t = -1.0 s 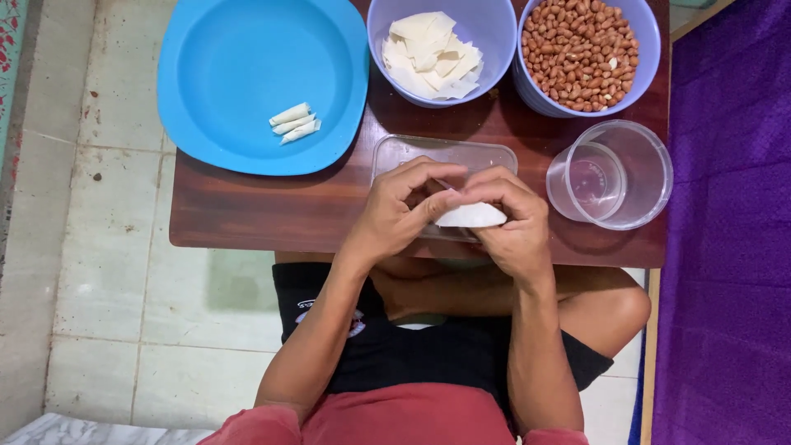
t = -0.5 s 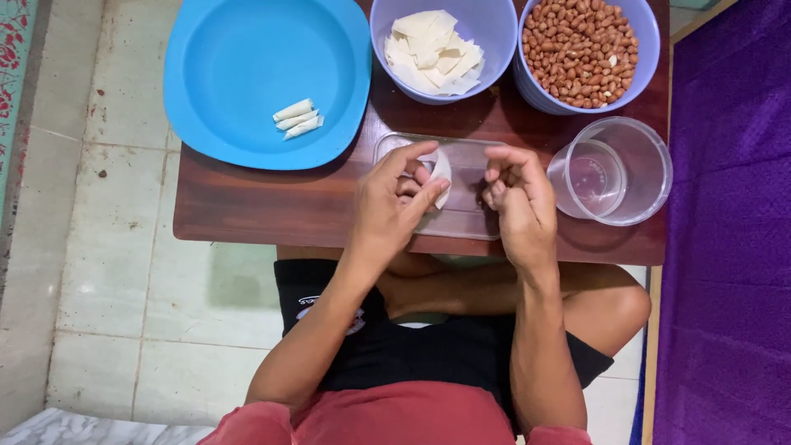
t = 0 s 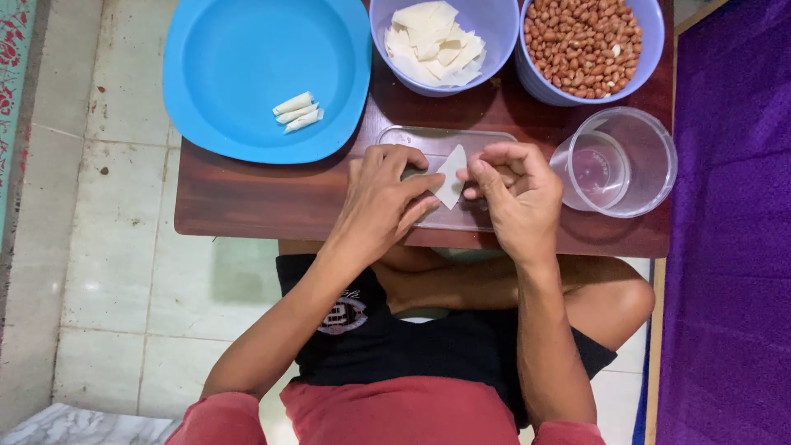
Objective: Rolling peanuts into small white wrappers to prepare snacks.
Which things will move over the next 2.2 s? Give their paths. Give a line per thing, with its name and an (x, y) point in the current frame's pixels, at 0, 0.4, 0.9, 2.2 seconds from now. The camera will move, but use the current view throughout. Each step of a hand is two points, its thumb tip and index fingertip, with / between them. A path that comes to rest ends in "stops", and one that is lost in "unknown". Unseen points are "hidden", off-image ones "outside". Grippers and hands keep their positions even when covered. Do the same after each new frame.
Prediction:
small white triangular wrapper: (451, 177) (438, 172) (438, 175) (437, 168)
left hand: (434, 200)/(444, 183) (440, 197)/(432, 196) (436, 197)/(434, 194) (438, 188)/(434, 188)
right hand: (476, 163)/(486, 150) (446, 185)/(440, 181) (457, 168)/(441, 164) (450, 195)/(446, 189)

